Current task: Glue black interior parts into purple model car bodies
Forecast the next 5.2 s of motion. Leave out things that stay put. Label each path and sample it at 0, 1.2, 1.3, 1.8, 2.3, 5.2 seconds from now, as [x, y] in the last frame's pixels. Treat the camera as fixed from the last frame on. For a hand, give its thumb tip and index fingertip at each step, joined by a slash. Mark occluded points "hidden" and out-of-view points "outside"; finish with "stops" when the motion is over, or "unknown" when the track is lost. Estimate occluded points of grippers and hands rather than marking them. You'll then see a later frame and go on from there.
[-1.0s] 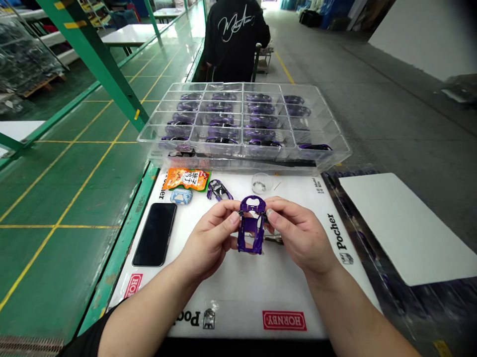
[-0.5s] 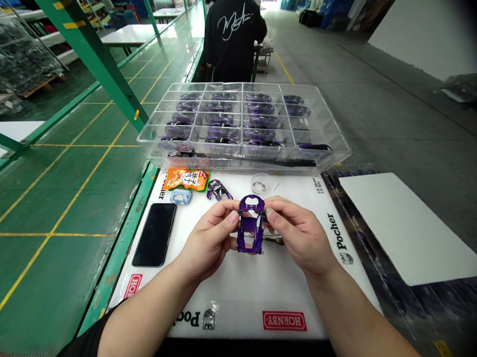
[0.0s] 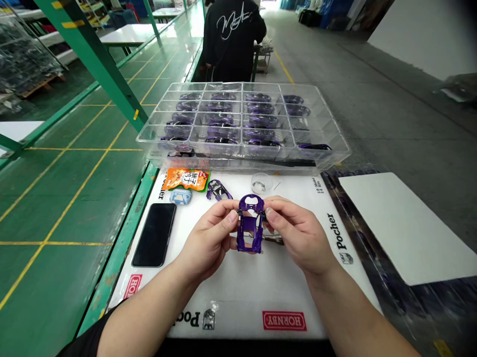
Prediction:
purple model car body: [250, 223] [249, 222] [248, 221] [246, 218] [240, 219] [235, 263]
right hand: [265, 210]/[254, 211] [265, 207]/[256, 208] [279, 195]/[272, 194] [281, 180]/[279, 181] [282, 179]/[279, 181] [238, 243]/[235, 241]

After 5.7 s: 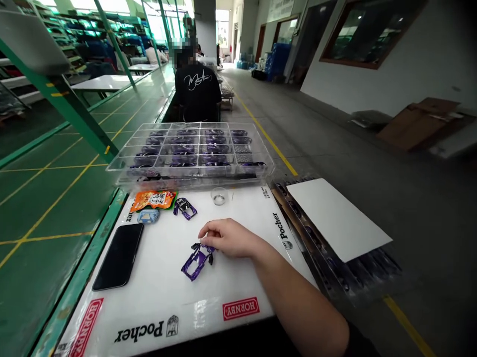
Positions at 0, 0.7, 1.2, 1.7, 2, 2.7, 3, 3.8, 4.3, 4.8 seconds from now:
purple model car body: [197, 261] [218, 236] [207, 219] [201, 222] [205, 222] [207, 226] stops
wooden glue toothpick: [233, 197] [233, 197] [233, 197] [229, 197] [234, 195] [232, 197] [232, 187] [222, 195] stops
right hand: [202, 242]/[199, 243] [215, 208]/[213, 213] [238, 184]/[241, 188] [233, 191]/[237, 194] [238, 182]/[238, 191] [234, 193]/[234, 195] [237, 185]/[236, 188] [224, 193]/[222, 194] stops

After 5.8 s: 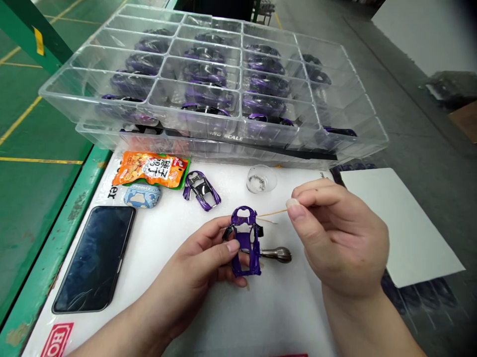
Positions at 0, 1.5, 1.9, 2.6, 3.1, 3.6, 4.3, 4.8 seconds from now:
wooden glue toothpick: [274, 213] [265, 220] [265, 220] [277, 209] [270, 185] [270, 180] [270, 182] [283, 189]
right hand: [287, 206]/[292, 213] [275, 212]/[279, 222] [274, 212]/[279, 222] [291, 202]/[296, 210] [275, 179]/[274, 185] [281, 177]/[281, 184] [280, 177]/[280, 185] [298, 184]/[298, 191]

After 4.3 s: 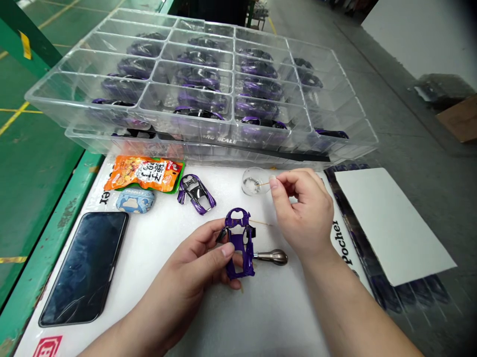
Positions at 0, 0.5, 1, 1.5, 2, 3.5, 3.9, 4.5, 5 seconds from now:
wooden glue toothpick: [265, 184] [276, 192] [239, 231] [233, 232] [232, 232] [231, 232] [232, 232] [233, 233] [287, 196]
left hand: [239, 242]/[240, 228] [241, 244]/[244, 230] [246, 251]/[248, 229] [246, 252]/[249, 231] [247, 252]/[249, 230] [246, 253]/[250, 230] [246, 253]/[250, 230] [247, 252]/[249, 230] [244, 249]/[245, 231]
right hand: [274, 180]/[274, 188] [291, 187]/[291, 194] [257, 223]/[259, 230] [251, 226]/[253, 231] [250, 225]/[251, 231] [250, 225]/[251, 231] [250, 225]/[251, 231] [251, 225]/[252, 232] [305, 188]/[308, 198]

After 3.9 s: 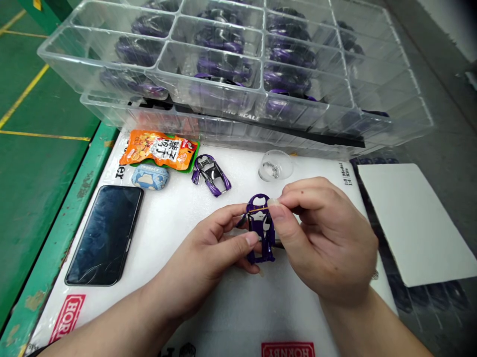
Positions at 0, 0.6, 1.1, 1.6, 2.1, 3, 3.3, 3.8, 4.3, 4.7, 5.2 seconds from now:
purple model car body: [260, 229] [260, 229] [259, 228] [261, 229] [264, 234] [268, 238] [266, 236] [250, 221] [254, 241] [242, 231] [246, 231]
wooden glue toothpick: [258, 210] [258, 211] [320, 177] [301, 170] [297, 170] [294, 169] [291, 172] [295, 170] stops
left hand: [267, 236]/[269, 214] [268, 234]/[268, 213] [265, 231]/[262, 215] [260, 230]/[256, 211] [260, 233]/[261, 213] [267, 239]/[263, 217] [265, 239]/[263, 216] [245, 225]/[242, 197] [251, 247]/[256, 212] [233, 234]/[238, 203] [237, 243]/[240, 206]
right hand: [274, 206]/[276, 212] [275, 207]/[277, 213] [345, 169]/[346, 181] [310, 164]/[309, 173] [310, 163]/[305, 169] [306, 166]/[299, 170] [300, 167]/[293, 171] [276, 233]/[277, 196] [268, 242]/[266, 221] [335, 268]/[319, 221] [275, 285]/[286, 254]

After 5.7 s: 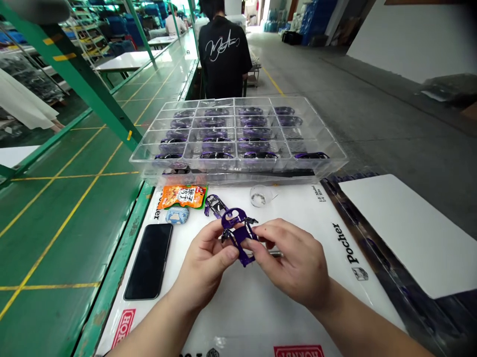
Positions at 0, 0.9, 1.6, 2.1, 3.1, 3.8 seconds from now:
purple model car body: [240, 235] [245, 224] [243, 227] [244, 227] [250, 227] [255, 245]
left hand: [238, 248]/[236, 222] [249, 245]/[245, 238] [248, 242]/[236, 227] [250, 244]/[236, 228] [240, 233]/[253, 243] [252, 256]/[256, 242]
right hand: [253, 238]/[251, 237] [249, 230]/[249, 228] [246, 232]/[249, 245] [247, 234]/[252, 249] [262, 212]/[253, 211] [261, 217]/[252, 217]

